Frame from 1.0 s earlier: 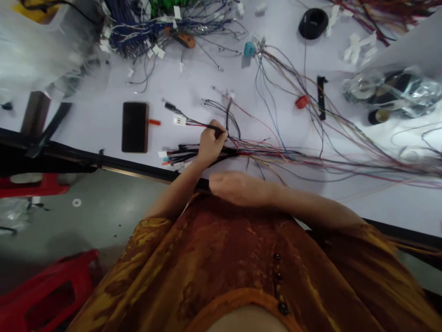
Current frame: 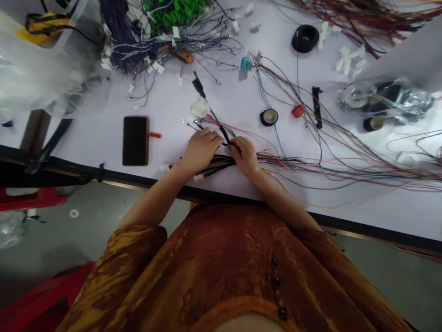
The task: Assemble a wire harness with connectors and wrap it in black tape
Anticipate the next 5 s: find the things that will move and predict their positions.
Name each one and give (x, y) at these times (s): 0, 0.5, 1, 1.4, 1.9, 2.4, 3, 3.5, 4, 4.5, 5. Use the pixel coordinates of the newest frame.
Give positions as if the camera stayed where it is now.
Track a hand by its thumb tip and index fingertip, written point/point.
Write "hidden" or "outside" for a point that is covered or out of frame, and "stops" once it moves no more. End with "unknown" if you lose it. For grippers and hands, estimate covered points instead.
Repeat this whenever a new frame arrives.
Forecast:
teal plastic connector: (246, 64) (246, 64) (246, 64) (246, 64) (246, 64) (248, 63) (275, 27) (227, 55) (214, 119) (206, 118) (208, 115)
left hand: (221, 145)/(222, 145) (206, 147)/(210, 147) (209, 139)/(209, 140) (216, 117)/(215, 123) (222, 124)/(219, 129) (221, 124)/(219, 129) (220, 123)/(218, 129) (213, 108)/(214, 111) (211, 104)/(213, 113) (196, 99)/(208, 121) (213, 114)/(213, 109)
right hand: (230, 146)/(227, 146) (230, 146)/(226, 143) (229, 148)/(224, 137) (231, 145)/(226, 131) (259, 67)/(264, 62) (268, 62)/(265, 66) (300, 3)/(296, 12) (243, 88)/(237, 99) (289, 94)/(281, 97) (215, 123)/(215, 128) (220, 121)/(219, 129)

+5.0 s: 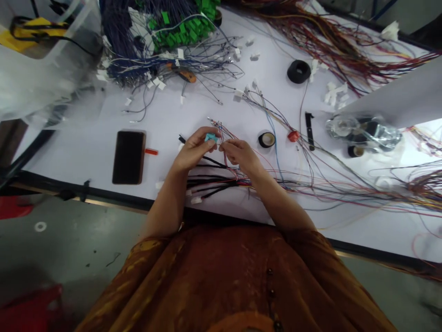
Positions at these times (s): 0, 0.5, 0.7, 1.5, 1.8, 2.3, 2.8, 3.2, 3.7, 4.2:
teal plastic connector: (211, 138) (208, 143) (209, 144) (208, 146) (208, 151) (210, 151) hidden hidden hidden (208, 152)
left hand: (216, 139)/(215, 132) (206, 124)/(214, 141) (209, 128)/(215, 142) (209, 134)/(211, 145) (211, 140)/(215, 144) (211, 142)/(215, 143) (219, 146)/(221, 146) (221, 149)/(222, 148) (219, 146)/(215, 151) (215, 134)/(216, 141)
right hand: (222, 145)/(220, 151) (225, 136)/(223, 137) (224, 135)/(223, 137) (224, 143)/(223, 144) (229, 152)/(227, 151) (228, 151)/(224, 151) (229, 151)/(231, 148) (225, 151)/(224, 144) (227, 146)/(228, 149) (223, 149)/(223, 149)

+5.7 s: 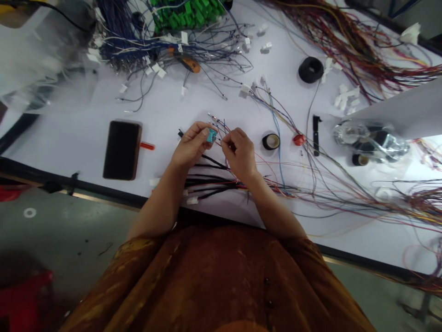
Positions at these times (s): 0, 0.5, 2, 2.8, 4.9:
teal plastic connector: (211, 136) (217, 141) (203, 144) (206, 145) (207, 146)
left hand: (210, 129)/(210, 129) (218, 137)/(215, 137) (209, 129)/(207, 135) (212, 132)/(211, 137) (212, 136)/(212, 139)
right hand: (224, 142)/(227, 149) (222, 142)/(221, 149) (244, 163)/(243, 163) (246, 168)/(245, 168) (281, 118)/(276, 128)

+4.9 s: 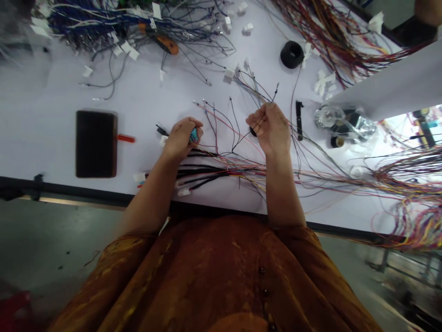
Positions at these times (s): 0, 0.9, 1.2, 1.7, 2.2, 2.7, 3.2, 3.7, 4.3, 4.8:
teal plastic connector: (194, 135) (190, 124) (191, 122) (194, 121) (201, 124) (194, 122) (195, 123) (198, 124) (202, 127) (189, 122)
left hand: (198, 123)/(199, 127) (188, 111)/(191, 114) (188, 109)/(191, 112) (193, 109)/(194, 112) (201, 117)/(202, 117) (190, 112)/(194, 114) (192, 113)/(195, 114) (196, 111)/(198, 113) (201, 118)/(203, 119) (184, 106)/(189, 112)
right hand: (267, 100)/(263, 111) (206, 122)/(210, 126) (208, 124)/(211, 128) (208, 122)/(213, 130) (204, 124)/(209, 135) (224, 120)/(221, 125) (215, 133)/(216, 140) (211, 126)/(213, 135) (205, 129)/(208, 138) (204, 138)/(202, 144)

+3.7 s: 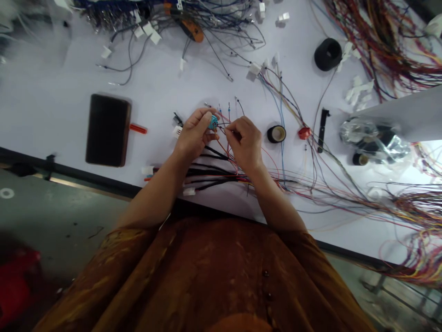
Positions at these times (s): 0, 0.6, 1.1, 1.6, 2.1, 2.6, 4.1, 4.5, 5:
teal plastic connector: (213, 123) (217, 126) (204, 119) (198, 120) (195, 117) (198, 116) (203, 113) (196, 125) (196, 125)
left hand: (213, 109)/(215, 112) (217, 116)/(219, 118) (201, 102)/(206, 109) (181, 98)/(201, 112) (191, 102)/(198, 110) (194, 102)/(200, 108) (211, 121)/(207, 101) (231, 167)/(227, 170) (225, 155)/(218, 158)
right hand: (227, 128)/(228, 137) (220, 130)/(221, 139) (217, 138)/(215, 144) (273, 149)/(264, 146) (255, 155)/(247, 154) (245, 170)/(240, 171) (243, 167)/(237, 167) (240, 168)/(235, 168) (225, 161)/(223, 158)

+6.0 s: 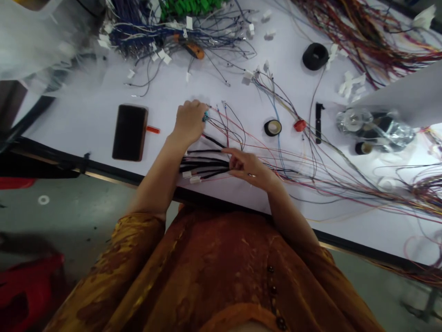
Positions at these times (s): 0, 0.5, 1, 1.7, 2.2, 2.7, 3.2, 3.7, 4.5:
teal plastic connector: (205, 116) (206, 117) (206, 118) (210, 113) (216, 123) (201, 119) stops
left hand: (208, 122)/(208, 116) (213, 106)/(215, 111) (199, 101)/(208, 109) (204, 97)/(217, 107) (210, 107)/(219, 118) (198, 103)/(208, 113) (193, 103)/(203, 109) (195, 108)/(204, 111) (193, 98)/(205, 110)
right hand: (228, 172)/(220, 160) (237, 118)/(230, 113) (225, 120)/(228, 128) (223, 124)/(225, 132) (220, 127)/(221, 136) (246, 130)/(240, 135) (319, 166)/(320, 168) (351, 165)/(345, 165) (208, 106)/(211, 114)

